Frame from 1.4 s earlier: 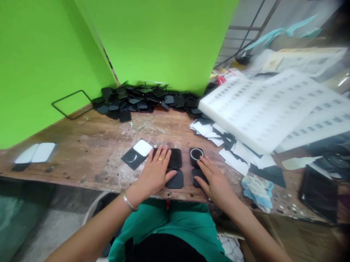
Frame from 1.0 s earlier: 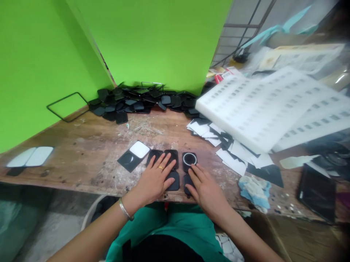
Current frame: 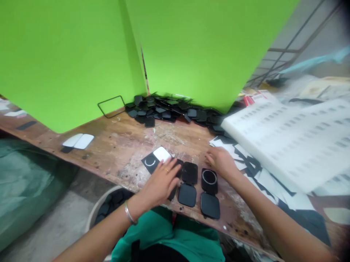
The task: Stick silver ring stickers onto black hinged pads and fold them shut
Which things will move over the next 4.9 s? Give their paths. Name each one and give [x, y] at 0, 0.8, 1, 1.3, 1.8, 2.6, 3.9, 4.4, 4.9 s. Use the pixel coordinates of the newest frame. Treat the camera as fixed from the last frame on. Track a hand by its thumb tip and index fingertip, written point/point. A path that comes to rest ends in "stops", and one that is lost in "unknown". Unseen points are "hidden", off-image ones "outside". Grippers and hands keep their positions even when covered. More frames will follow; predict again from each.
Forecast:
black cover sticker with circle: [150, 162] [148, 162] [148, 168] [154, 173] [157, 173] [200, 161] outside outside outside
white backing paper square: [161, 154] [157, 150] [155, 154] [157, 164] [160, 153] [68, 144] outside hidden hidden
white backing paper pieces: [78, 141] [78, 141] [78, 141] [78, 141] [78, 141] [93, 140] outside hidden hidden
left hand: [177, 179]/[181, 166] [145, 155]/[143, 151] [144, 159]/[148, 157] [147, 165]/[150, 161] [156, 162]/[158, 168] [89, 140]/[86, 140] outside [234, 260]/[229, 254] outside/[236, 257]
right hand: [208, 155]/[208, 157] [154, 152]/[154, 145] [147, 153]/[153, 148] [150, 161]/[154, 151] [160, 163]/[155, 165] [208, 164]/[213, 161] outside outside outside

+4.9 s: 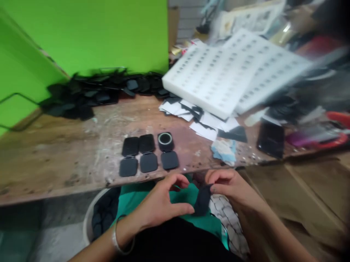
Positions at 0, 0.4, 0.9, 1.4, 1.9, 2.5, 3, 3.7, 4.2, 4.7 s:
black hinged pad with silver ring: [168, 151] [168, 151] [168, 151] [171, 150] [177, 144] [151, 169] [148, 174] stops
black cover sticker with circle: [202, 199] [145, 169] [135, 160] [178, 128] [186, 130] [157, 150] [151, 157] [150, 158] [152, 157] [152, 157]
left hand: [189, 204]/[187, 188] [143, 176]/[140, 175] [126, 171]/[125, 161] [178, 171]/[177, 156] [175, 158]/[172, 135] [149, 161]/[155, 158] [144, 166]/[152, 161] [146, 164]/[152, 162] stops
right hand: [210, 188]/[210, 188] [155, 163]/[150, 161] [139, 152]/[148, 156] [181, 128]/[185, 129] [191, 129]/[195, 132] [161, 146]/[166, 148] [154, 153]/[161, 157] [150, 153]/[161, 158] stops

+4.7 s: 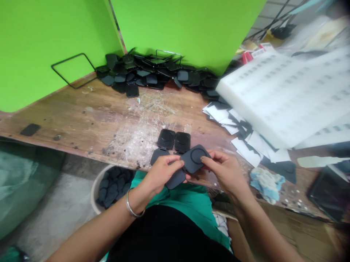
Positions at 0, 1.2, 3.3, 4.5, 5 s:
right hand: [199, 156]/[203, 161] [200, 155]/[203, 164] [180, 167]/[181, 169] [194, 155]/[191, 155] [191, 156]/[188, 158]

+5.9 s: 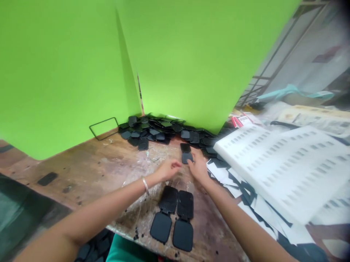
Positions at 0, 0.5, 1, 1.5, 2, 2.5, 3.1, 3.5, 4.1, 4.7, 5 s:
black hinged pad: [165, 213] [167, 208] [163, 203] [163, 202] [162, 203] [163, 205] [163, 209] [160, 212] stops
black hinged pad: [184, 220] [186, 220] [179, 216] [179, 215] [179, 215] [178, 215] [179, 219] stops
black hinged pad: [186, 153] [186, 153] [189, 166] [205, 221] [197, 226] [194, 231] [197, 229] stops
black hinged pad: hidden hidden hidden hidden hidden hidden hidden hidden [174, 190] [168, 196] [165, 200]
left hand: [180, 169]/[182, 169] [184, 233]/[191, 209] [176, 231]/[184, 207] [176, 230]/[184, 206] [175, 231]/[183, 206] [174, 229]/[183, 204] [170, 212]/[176, 198] [163, 195]/[167, 185] [163, 195]/[166, 187] [159, 191]/[163, 181] [153, 194]/[156, 190]
right hand: [190, 161]/[190, 155] [196, 166]/[196, 163] [192, 164]/[193, 160] [209, 222]/[205, 212] [192, 197]/[190, 183] [184, 203]/[184, 185] [206, 145]/[205, 143] [197, 150]/[196, 152] [191, 177]/[194, 182] [175, 184]/[178, 188] [170, 194]/[178, 198]

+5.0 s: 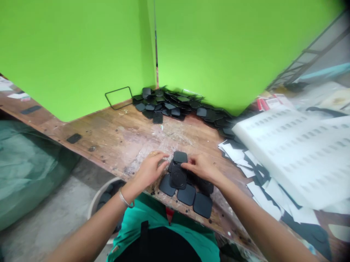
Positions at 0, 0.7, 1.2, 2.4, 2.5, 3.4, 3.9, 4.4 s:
black hinged pad: [179, 168] [175, 162] [153, 164] [161, 165] [161, 164] [160, 169] stops
black hinged pad: hidden hidden hidden hidden hidden hidden [143, 115] [140, 155]
left hand: [168, 161]/[170, 158] [167, 163]/[165, 145] [150, 167]/[146, 161] [159, 173]/[164, 164] [165, 175]/[171, 166] [163, 117]/[155, 114] [144, 115]/[141, 113] [153, 141]/[150, 142]
right hand: [183, 164]/[191, 168] [183, 167]/[187, 168] [174, 158]/[163, 154] [201, 160]/[191, 154] [211, 175]/[205, 165] [221, 188]/[215, 184] [224, 190]/[219, 187] [219, 190]/[215, 188]

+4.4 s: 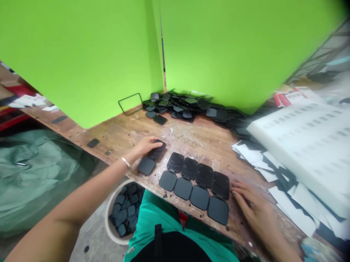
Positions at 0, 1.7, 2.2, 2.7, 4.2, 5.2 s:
black hinged pad: [219, 198] [221, 191] stops
black hinged pad: [151, 157] [161, 163] stops
small white glue bottle: outside outside outside outside [240, 167] [248, 177]
right hand: [236, 194]/[231, 192] [225, 193]/[227, 178] outside outside [242, 165]/[242, 166] [247, 176]/[248, 178]

